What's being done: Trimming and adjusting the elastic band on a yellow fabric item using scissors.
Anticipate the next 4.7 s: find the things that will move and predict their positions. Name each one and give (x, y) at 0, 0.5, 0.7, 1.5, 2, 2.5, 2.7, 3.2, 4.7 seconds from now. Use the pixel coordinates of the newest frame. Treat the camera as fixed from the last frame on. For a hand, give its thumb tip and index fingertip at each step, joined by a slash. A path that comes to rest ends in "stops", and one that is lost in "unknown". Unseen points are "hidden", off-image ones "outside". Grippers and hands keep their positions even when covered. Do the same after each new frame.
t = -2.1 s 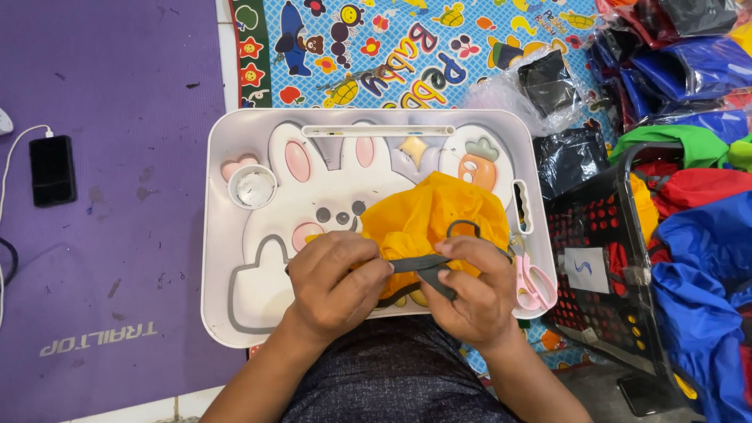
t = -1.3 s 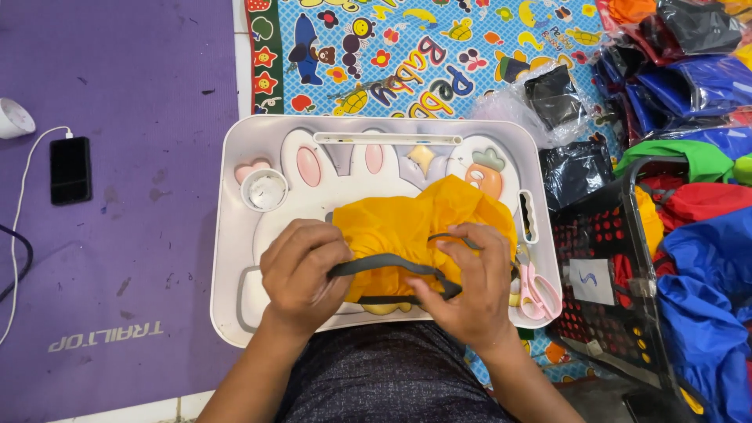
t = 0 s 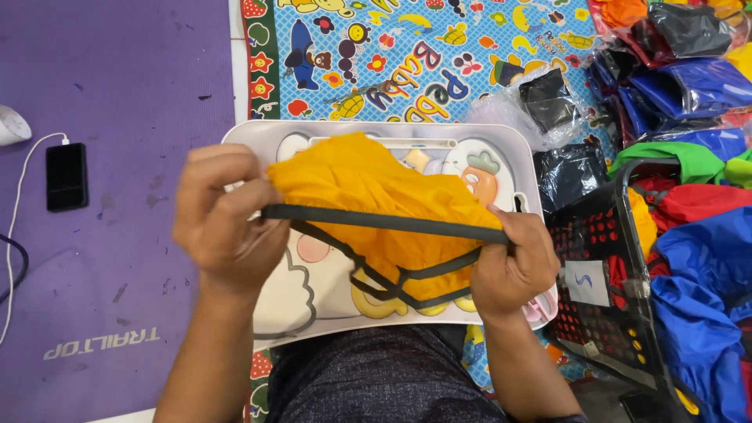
yellow fabric cover with gray elastic: (382, 217) (383, 219) (393, 223) (394, 249) (380, 217) (403, 219) (407, 224) (405, 218) (406, 216)
left hand: (301, 168)/(290, 202) (377, 225)/(377, 234) (373, 228)/(370, 244) (342, 216)/(353, 234) (398, 244)/(411, 232) (398, 244)/(396, 236) (397, 243)/(403, 246) (402, 242)/(399, 264) (412, 240)/(418, 251)
right hand: (493, 214)/(485, 213) (428, 251)/(434, 238) (459, 243)/(461, 253) (511, 244)/(499, 247) (427, 251)/(441, 229) (484, 236)/(485, 241) (463, 236)/(477, 227) (448, 241)/(447, 254) (458, 250)/(445, 247)

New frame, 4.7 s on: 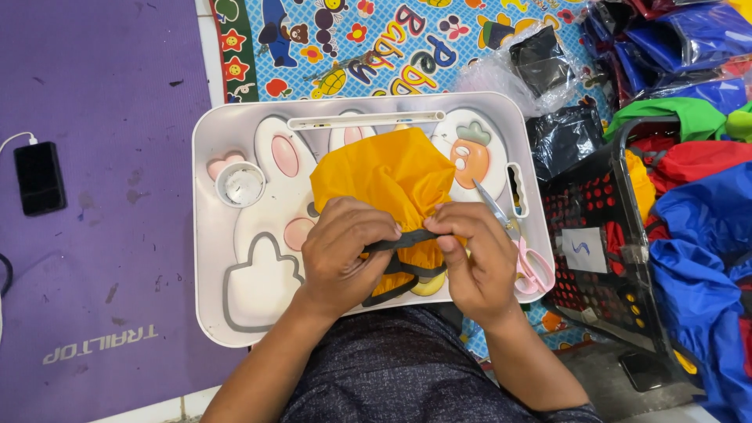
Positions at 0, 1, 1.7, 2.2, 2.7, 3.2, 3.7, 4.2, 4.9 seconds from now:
yellow fabric cover with gray elastic: (388, 200) (382, 193) (384, 209) (386, 197) (401, 201) (411, 212) (412, 225) stops
pink-handled scissors: (517, 241) (517, 241) (517, 241) (517, 241) (517, 241) (517, 241) (508, 241) (509, 242) (525, 258)
left hand: (396, 224)/(402, 236) (405, 220)/(408, 227) outside (421, 304)/(399, 272) (404, 216)/(412, 212) (407, 227)/(412, 223) (397, 212)/(400, 200) (394, 206)/(401, 190) (399, 212)/(408, 204)
right hand: (443, 233)/(430, 230) (411, 227)/(408, 231) (428, 227)/(432, 215) (429, 220)/(425, 206) (430, 230)/(428, 218) (498, 221)/(491, 224) (511, 278)/(517, 265) (514, 285)/(527, 268) (517, 323)/(520, 269)

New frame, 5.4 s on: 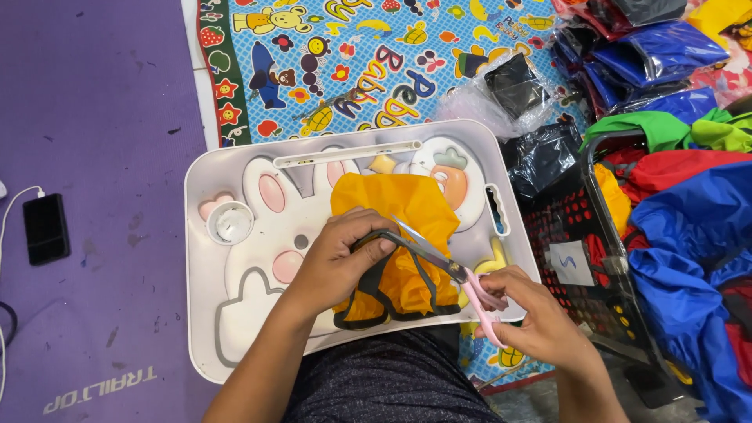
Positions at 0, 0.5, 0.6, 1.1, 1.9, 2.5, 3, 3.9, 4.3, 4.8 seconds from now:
yellow fabric cover with gray elastic: (397, 242) (398, 242) (396, 241) (396, 236) (389, 238) (386, 234) (387, 233) (376, 228) (373, 221) (371, 220)
pink-handled scissors: (461, 275) (482, 271) (471, 277) (464, 278) (487, 278) (483, 281) (484, 279) (484, 278) (480, 279) (472, 281)
left hand: (391, 246)/(398, 238) (392, 248)/(397, 243) (393, 251)/(398, 243) (389, 260)/(395, 256) (380, 249)/(395, 243) (372, 247)/(389, 236) (373, 249)/(389, 236) (381, 246)/(386, 233) (387, 244)/(385, 231) (375, 243)/(379, 233)
right hand: (488, 331)/(474, 292) (488, 340)/(490, 290) (494, 343)/(489, 296) (502, 330)/(488, 292) (515, 345)/(512, 294) (514, 337)/(511, 297) (514, 330)/(513, 297) (512, 338)/(514, 297) (514, 338)/(509, 299) (504, 341)/(501, 303)

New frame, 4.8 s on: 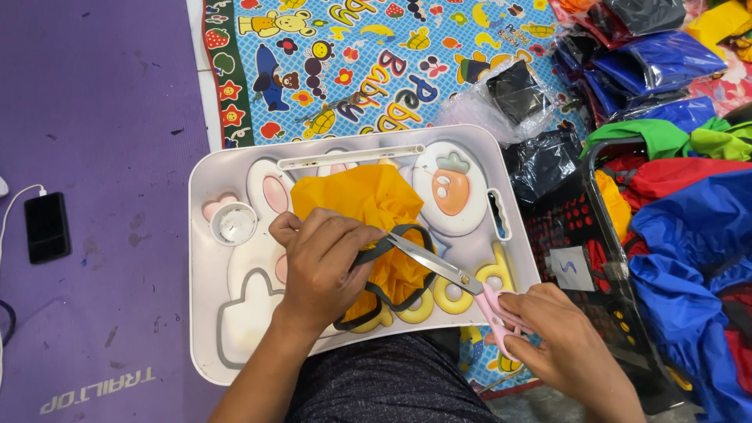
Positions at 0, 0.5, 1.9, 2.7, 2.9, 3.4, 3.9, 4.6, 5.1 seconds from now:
yellow fabric cover with gray elastic: (374, 223) (370, 224) (370, 227) (376, 236) (375, 238) (376, 237) (375, 237) (389, 229) (392, 229)
pink-handled scissors: (474, 284) (477, 284) (483, 276) (498, 260) (497, 259) (500, 258) (497, 255) (523, 277) (523, 277)
left hand: (377, 246)/(381, 236) (374, 244)/(377, 234) (365, 247)/(378, 239) (385, 242)/(378, 225) (381, 240)/(374, 227) (379, 239)/(358, 239) (382, 250)/(361, 241) (399, 257)/(392, 240) (396, 253)/(393, 233)
right hand: (504, 345)/(501, 307) (501, 346)/(502, 304) (508, 336)/(509, 304) (508, 300)/(520, 283) (506, 300)/(517, 285) (515, 298)/(522, 281) (514, 302)/(524, 289) (459, 238)/(444, 246) (457, 235)/(443, 245)

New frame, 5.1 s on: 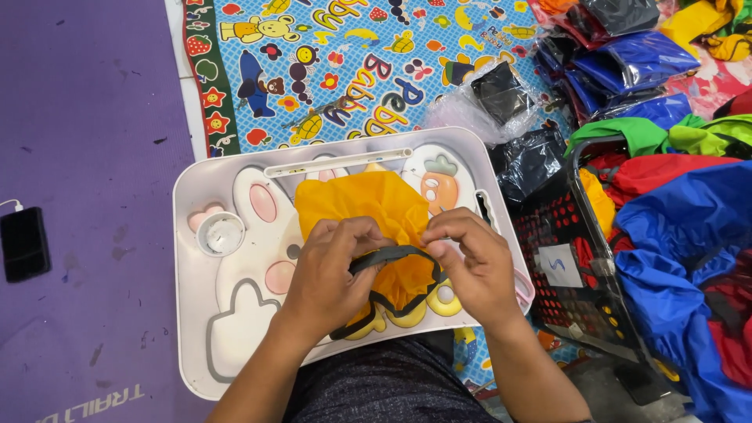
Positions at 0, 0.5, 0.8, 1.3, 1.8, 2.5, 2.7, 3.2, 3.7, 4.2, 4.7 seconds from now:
yellow fabric cover with gray elastic: (378, 229) (375, 225) (375, 225) (374, 234) (375, 236) (375, 231) (379, 233) (383, 241) (380, 238) (382, 241) (395, 246)
pink-handled scissors: (521, 280) (521, 280) (521, 280) (521, 280) (521, 280) (521, 280) (521, 280) (488, 248) (490, 256) (508, 253) (452, 275)
left hand: (383, 253)/(380, 234) (380, 253)/(386, 237) (386, 254)/(394, 236) (393, 253)/(397, 232) (381, 244)/(379, 233) (404, 266)/(387, 240) (396, 256)/(390, 227) (378, 236)/(371, 214) (379, 230)/(369, 209) (376, 230)/(372, 210) (381, 230)/(380, 208)
right hand: (442, 233)/(429, 243) (431, 238)/(418, 248) (408, 252)/(404, 253) (404, 255)/(404, 229) (402, 250)/(401, 230) (399, 256)/(399, 244) (396, 251)/(396, 246) (494, 249)/(501, 242) (503, 304)/(514, 288) (528, 299)/(519, 283) (459, 343)/(464, 299)

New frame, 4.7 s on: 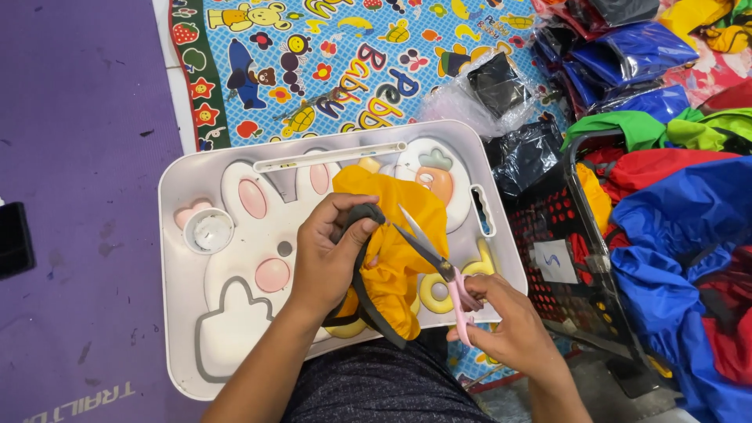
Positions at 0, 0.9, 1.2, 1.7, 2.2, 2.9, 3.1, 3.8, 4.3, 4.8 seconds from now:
yellow fabric cover with gray elastic: (390, 241) (397, 250) (398, 255) (387, 244) (375, 228) (375, 229) (372, 227) stops
pink-handled scissors: (448, 271) (442, 275) (446, 272) (467, 271) (463, 278) (474, 274) (470, 276) (470, 274) (461, 276) (505, 238)
left hand: (376, 225)/(374, 202) (379, 229)/(386, 206) (379, 231)/(386, 208) (376, 236)/(378, 206) (371, 244)/(364, 228) (368, 247)/(368, 233) (367, 247)/(368, 234) (368, 248)/(372, 233) (367, 242)/(361, 224) (359, 231)/(348, 215)
right hand: (453, 338)/(459, 295) (453, 331)/(457, 294) (459, 326)/(463, 296) (474, 331)/(480, 297) (493, 336)/(489, 297) (494, 327)/(490, 300) (496, 337)/(494, 301) (493, 329)/(486, 303) (472, 332)/(471, 303) (521, 291)/(527, 265)

